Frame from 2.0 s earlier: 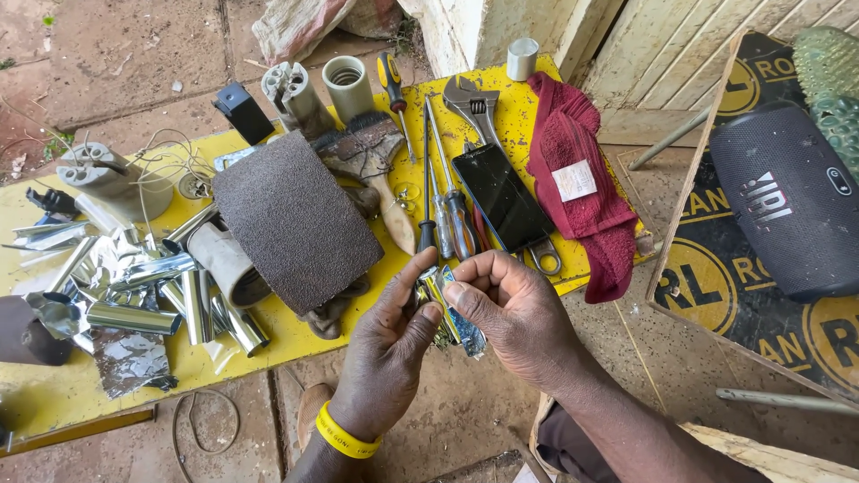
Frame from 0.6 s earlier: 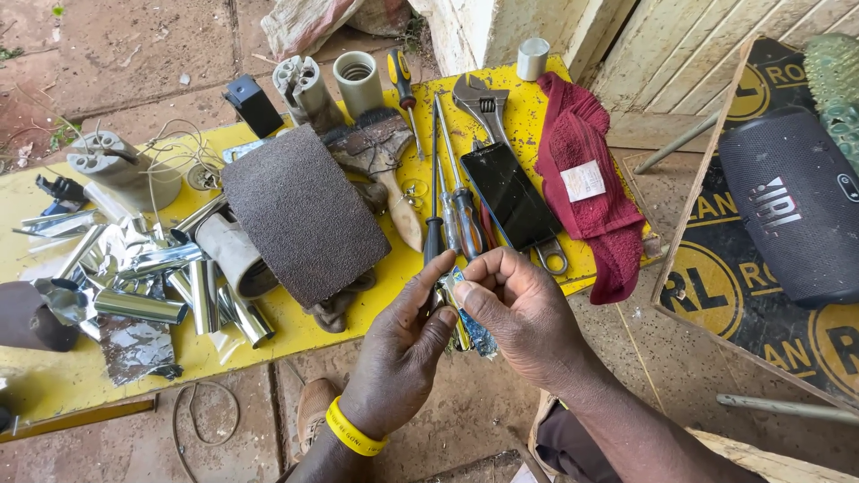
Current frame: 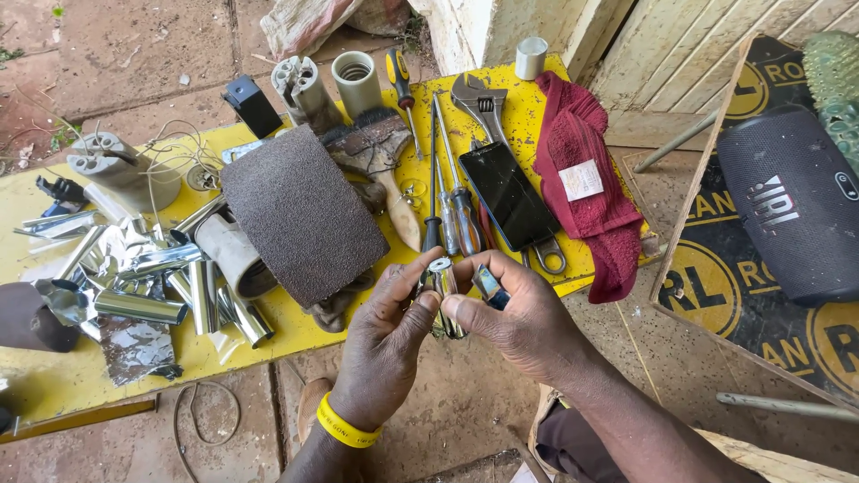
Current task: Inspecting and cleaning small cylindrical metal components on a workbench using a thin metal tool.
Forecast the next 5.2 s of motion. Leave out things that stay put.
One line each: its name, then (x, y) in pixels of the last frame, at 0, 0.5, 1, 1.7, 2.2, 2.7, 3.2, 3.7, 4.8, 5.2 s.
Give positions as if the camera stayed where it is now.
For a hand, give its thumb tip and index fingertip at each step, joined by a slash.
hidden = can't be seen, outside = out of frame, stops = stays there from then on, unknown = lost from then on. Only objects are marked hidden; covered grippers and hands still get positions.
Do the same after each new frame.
shiny cylindrical foil roll: (446, 293) (439, 294) (439, 291) (427, 311) (422, 312) (429, 313) (431, 313) (435, 299) (427, 286) (423, 280)
thin metal blade with blue handle: (490, 287) (476, 295) (477, 297) (797, 212) (852, 197) (835, 189) (851, 186) (566, 269) (480, 282) (478, 284)
left hand: (433, 295)/(440, 250) (417, 292)/(420, 290) (422, 286)/(422, 289) (394, 281)/(398, 284) (393, 285)/(392, 288) (400, 281)/(402, 289) (402, 284)/(403, 289) (413, 277)/(411, 287) (400, 280)/(405, 259) (405, 271)/(392, 267)
right hand: (448, 303)/(449, 285) (434, 313)/(447, 293) (425, 308)/(452, 291) (748, 184)/(769, 169) (815, 207)/outside (806, 199)/outside (817, 196)/outside (513, 263)/(516, 234) (432, 295)/(430, 270) (430, 297)/(434, 265)

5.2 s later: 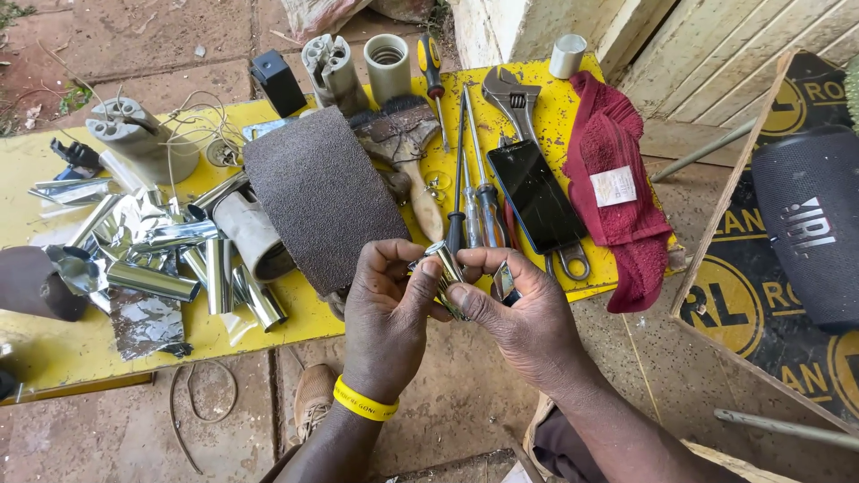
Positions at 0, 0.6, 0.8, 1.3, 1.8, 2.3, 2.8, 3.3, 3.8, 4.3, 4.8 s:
shiny cylindrical foil roll: (448, 274) (455, 282) (454, 280) (462, 282) (469, 269) (475, 272) (468, 262) (468, 258) (463, 263) (453, 266) (454, 288)
thin metal blade with blue handle: (505, 282) (509, 282) (507, 281) (508, 283) (521, 270) (529, 266) (529, 270) (527, 267) (517, 273) (513, 278) (524, 272)
crumpled strip of foil: hidden hidden hidden hidden hidden (446, 290) (442, 271) (433, 261) (431, 265) (427, 262) (432, 277)
left hand: (432, 262)/(418, 258) (422, 261)/(420, 245) (425, 264)/(425, 247) (439, 269)/(437, 270) (456, 274)/(447, 267) (467, 291)/(456, 281) (437, 286)/(458, 262) (455, 287)/(447, 255) (438, 296)/(433, 226) (442, 272)/(388, 211) (445, 276)/(454, 262)
right hand: (454, 291)/(460, 259) (467, 278)/(462, 260) (465, 278)/(461, 258) (462, 289)/(457, 260) (480, 277)/(478, 252) (492, 267)/(483, 257) (481, 273)/(479, 255) (480, 265)/(478, 253) (474, 279)/(472, 250) (462, 287)/(464, 262) (474, 274)/(471, 253)

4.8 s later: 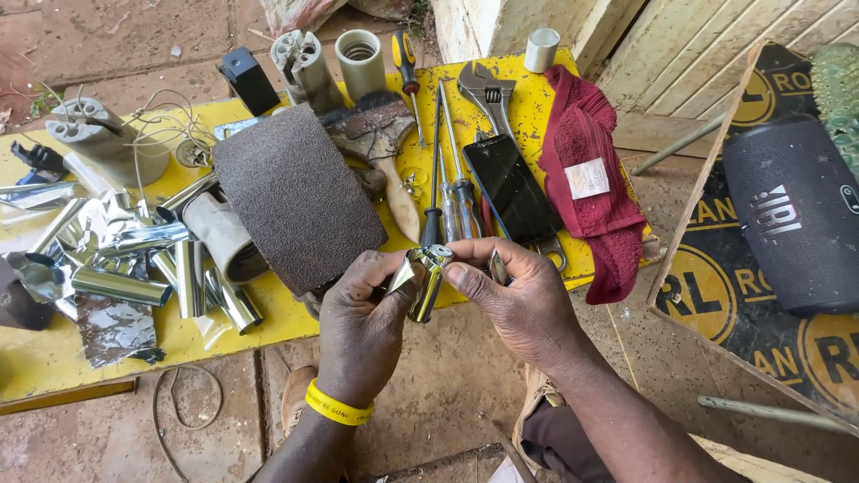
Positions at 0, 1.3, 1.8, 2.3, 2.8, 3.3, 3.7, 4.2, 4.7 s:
shiny cylindrical foil roll: (428, 284) (429, 308) (432, 296) (442, 282) (438, 272) (434, 278) (443, 290) (474, 276) (469, 280)
thin metal blade with blue handle: (498, 267) (507, 264) (473, 279) (489, 272) (487, 282) (481, 287) (487, 284) (516, 274) (502, 274)
crumpled strip of foil: (405, 274) (402, 281) (394, 278) (410, 271) (414, 287) (409, 296) (420, 304) (397, 289) hidden
left hand: (418, 273)/(427, 259) (421, 276)/(427, 271) (408, 266)/(419, 259) (430, 277)/(409, 239) (412, 263)/(431, 254) (400, 260)/(408, 252) (406, 262)/(411, 250) (366, 254)/(391, 240) (153, 254)/(93, 207)
right hand: (448, 270)/(446, 249) (468, 257)/(469, 270) (436, 294)/(420, 265) (437, 275)/(433, 253) (428, 289)/(442, 248) (427, 292)/(434, 257) (444, 278)/(428, 257) (486, 255)/(451, 239) (474, 254)/(441, 241)

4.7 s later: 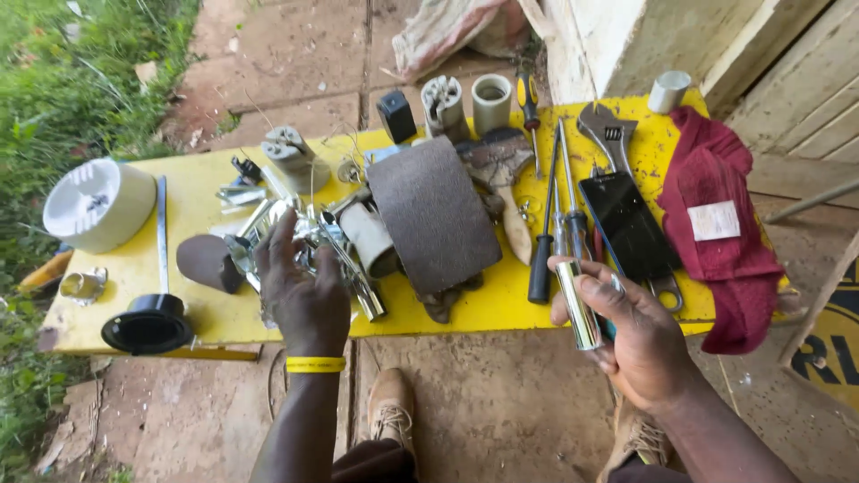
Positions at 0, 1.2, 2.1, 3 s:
shiny cylindrical foil roll: (577, 305) (527, 292) (494, 288) (530, 319)
thin metal blade with blue handle: (612, 303) (600, 304) (565, 306) (557, 330)
left hand: (321, 248)/(289, 209) (528, 286)/(524, 278) (490, 264)/(497, 234) (518, 293)/(544, 280)
right hand: (586, 280)/(551, 265) (558, 302)/(540, 298) (586, 297)/(537, 294) (558, 305)/(554, 301)

